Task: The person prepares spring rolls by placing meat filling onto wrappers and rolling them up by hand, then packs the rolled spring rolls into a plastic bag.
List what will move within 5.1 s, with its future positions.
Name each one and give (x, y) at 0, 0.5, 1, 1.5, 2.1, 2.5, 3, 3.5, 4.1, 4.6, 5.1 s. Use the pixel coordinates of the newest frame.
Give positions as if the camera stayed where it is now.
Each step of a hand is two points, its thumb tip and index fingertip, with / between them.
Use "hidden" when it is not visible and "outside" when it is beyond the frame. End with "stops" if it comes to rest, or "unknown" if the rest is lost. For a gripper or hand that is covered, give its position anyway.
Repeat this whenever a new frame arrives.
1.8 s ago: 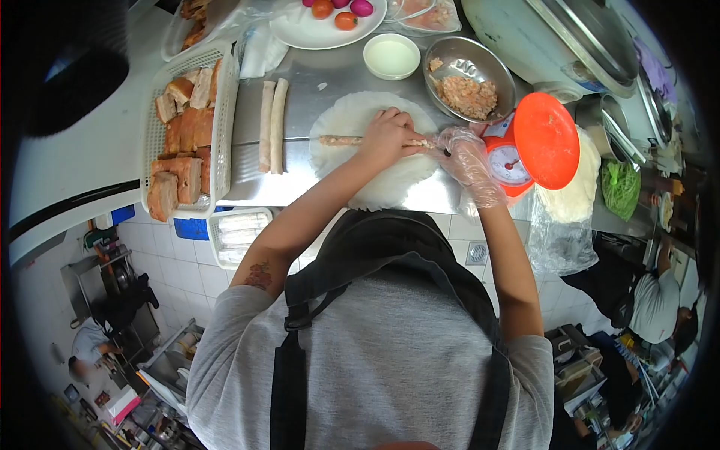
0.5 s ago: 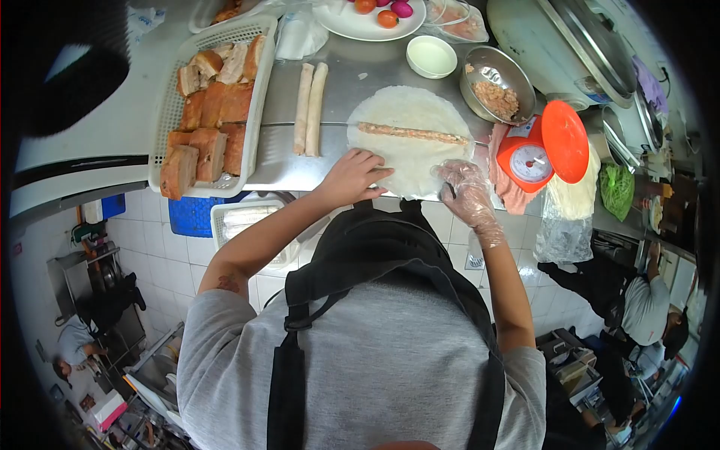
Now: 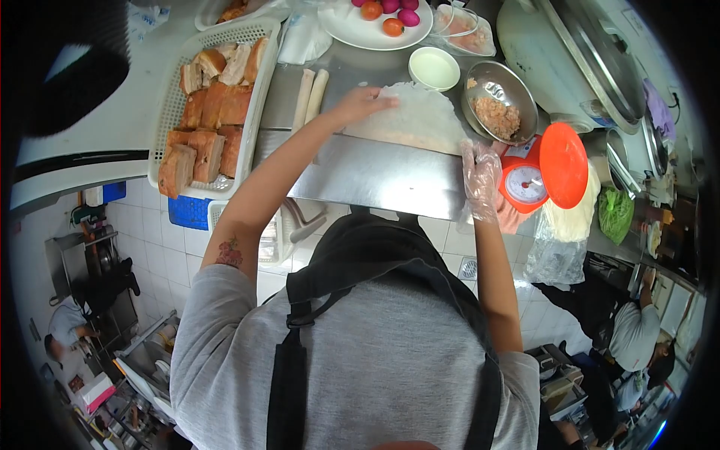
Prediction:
spring roll wrapper with meat filling: (407, 121) (412, 118) (412, 121) (411, 126) (414, 128) (405, 128) (417, 129) (414, 133) (415, 136) stops
left hand: (390, 110)/(388, 101) (374, 119)/(387, 77) (354, 125)/(386, 81) (375, 113)/(381, 78) (382, 115)/(381, 80) (376, 137)/(389, 86) (397, 139)/(409, 93) (395, 143)/(404, 96) (433, 147)/(452, 128) (442, 149)/(447, 144) (439, 149)/(457, 130)
right hand: (464, 146)/(469, 146) (477, 129)/(477, 126) (380, 135)/(375, 116) (366, 142)/(368, 128) (362, 151)/(361, 131) (409, 154)/(406, 136) (407, 159)/(404, 142) (448, 166)/(446, 151) (460, 158)/(464, 135) (455, 166)/(465, 138) (464, 150)/(471, 137)

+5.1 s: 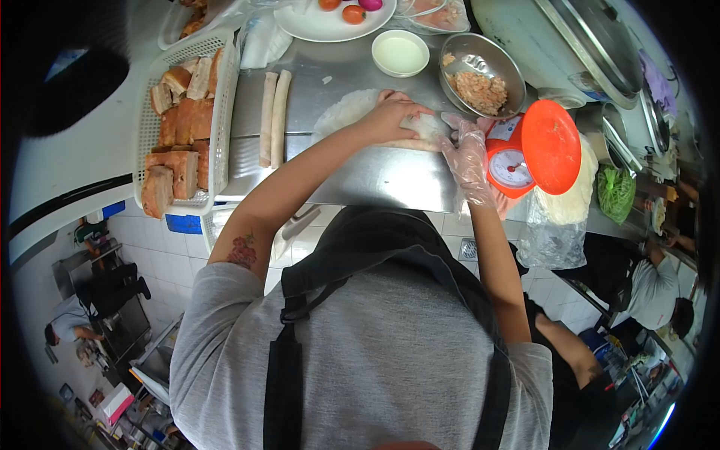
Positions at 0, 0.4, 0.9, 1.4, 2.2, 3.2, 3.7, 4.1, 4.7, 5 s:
spring roll wrapper with meat filling: (389, 128) (387, 135) (382, 136) (387, 133) (357, 139) (363, 134) (372, 137) (370, 137) (364, 135) (364, 136)
left hand: (414, 137)/(431, 116) (395, 136)/(435, 104) (392, 137)/(433, 111) (379, 127)/(402, 102) (319, 154)/(323, 144) (356, 157)/(367, 141) (357, 154)/(363, 140) (360, 153)/(365, 136) (350, 142)/(362, 121) (355, 145)/(361, 118)
right hand: (439, 137)/(446, 122) (422, 151)/(418, 133) (406, 157)/(405, 138) (435, 162)/(439, 147) (394, 164)/(397, 154) (387, 148)/(392, 139) (418, 162)/(419, 150) (421, 169)/(427, 151) (379, 148)/(379, 141) (386, 134)/(392, 133)

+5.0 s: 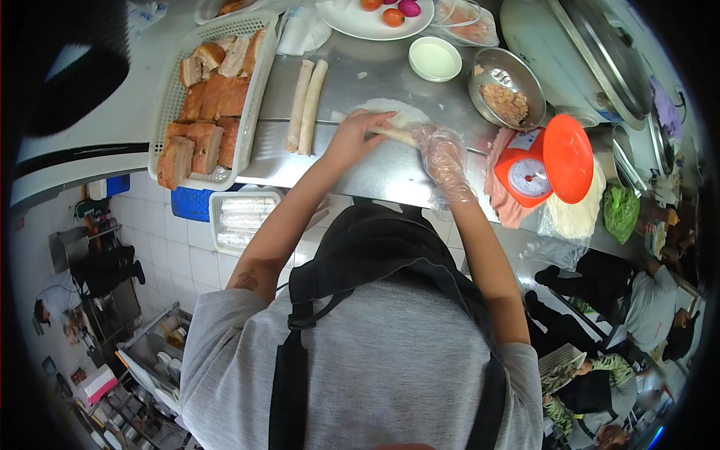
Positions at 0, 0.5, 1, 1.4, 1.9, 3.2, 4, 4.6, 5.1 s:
left hand: (385, 139)/(396, 114) (388, 139)/(398, 120) (387, 139)/(396, 121) (387, 140)/(396, 121) (378, 138)/(388, 124) (365, 135)/(375, 127) stops
right hand: (416, 133)/(421, 134) (399, 140)/(400, 126) (447, 169)/(452, 155) (415, 83)/(437, 56) (417, 75)/(434, 49) (394, 149)/(374, 109) (425, 172)/(420, 125) (392, 145)/(373, 99) (445, 181)/(436, 132)

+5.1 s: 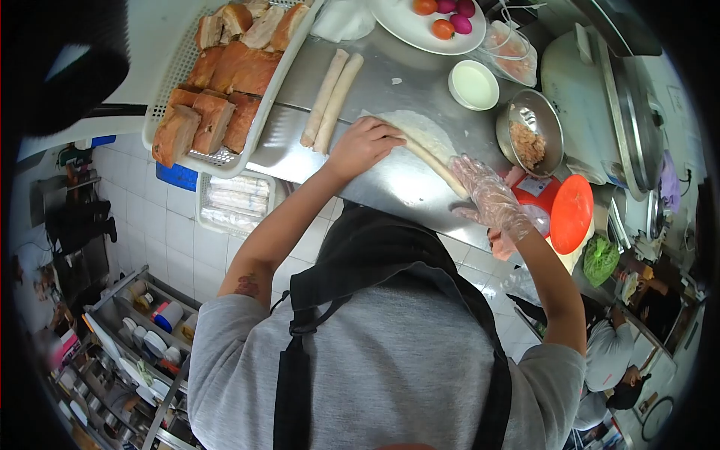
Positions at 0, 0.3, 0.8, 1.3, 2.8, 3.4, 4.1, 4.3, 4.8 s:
left hand: (389, 149)/(403, 142) (389, 150)/(404, 142) (390, 148)/(404, 141) (391, 149)/(403, 141) (402, 146)/(409, 136) (410, 150)/(428, 140) (413, 142)/(428, 133) (415, 140)/(427, 132) (416, 139)/(435, 120)
right hand: (455, 208)/(457, 159) (442, 202)/(446, 153) (457, 210)/(459, 166) (419, 163)/(425, 113) (435, 179)/(442, 156) (422, 147)/(427, 143) (457, 185)/(465, 172) (464, 190)/(477, 173) (434, 151)/(435, 138)

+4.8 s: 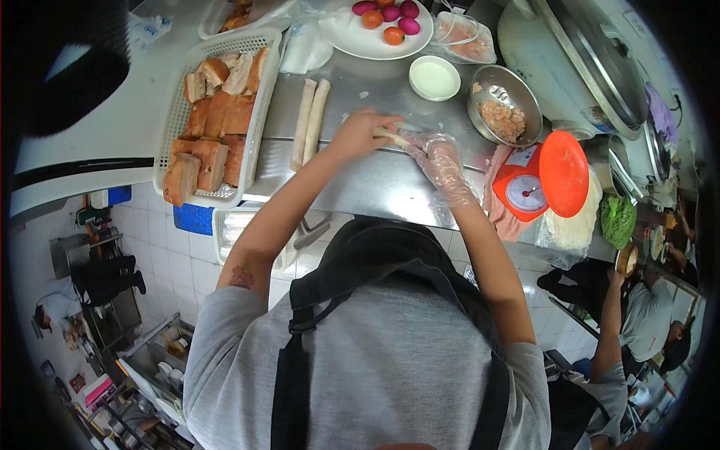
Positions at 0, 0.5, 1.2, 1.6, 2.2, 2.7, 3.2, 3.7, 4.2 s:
spring roll wrapper with meat filling: (402, 137) (403, 135) (405, 130) (408, 126) (409, 123) (411, 125) (453, 118) (436, 107) (414, 101)
left hand: (390, 142)/(402, 119) (388, 135)/(399, 116) (390, 134)/(401, 106) (391, 134)/(404, 107) (397, 128)/(413, 109) (411, 139)/(425, 113) (475, 132)/(478, 113) (474, 102)/(457, 105) (445, 98)/(426, 107)
right hand: (410, 149)/(409, 136) (410, 144)/(408, 125) (420, 133)/(416, 124) (411, 134)/(409, 122) (419, 130)/(419, 118) (446, 151)/(443, 127) (471, 119)/(470, 102) (422, 147)/(452, 98) (410, 169)/(437, 113)

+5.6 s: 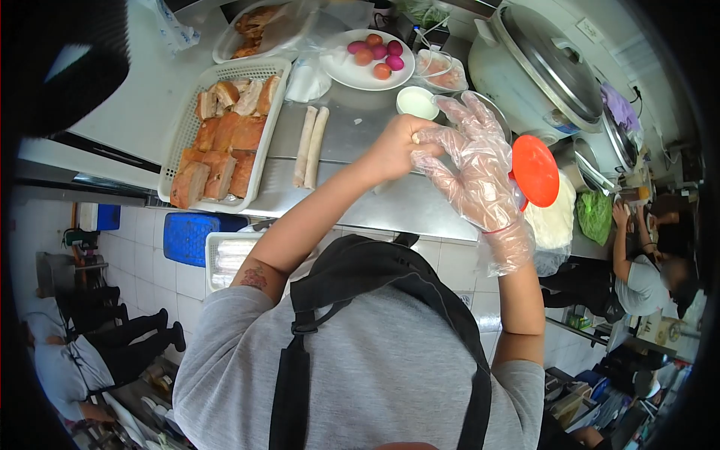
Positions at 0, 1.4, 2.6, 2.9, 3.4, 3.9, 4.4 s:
spring roll wrapper with meat filling: (405, 152) (390, 154) (365, 151) (387, 171) (399, 161) (410, 157) (427, 137)
left hand: (440, 151)/(445, 146) (433, 142)/(435, 142) (342, 98)/(338, 120) (352, 121)/(358, 131) (435, 175)/(444, 161) (440, 164)/(439, 156) (451, 133)/(438, 142)
right hand: (417, 162)/(430, 133) (406, 152)/(416, 120) (365, 177)/(374, 156) (409, 204)/(414, 186) (427, 170)/(430, 162) (441, 158)/(444, 145) (432, 169)/(437, 143)

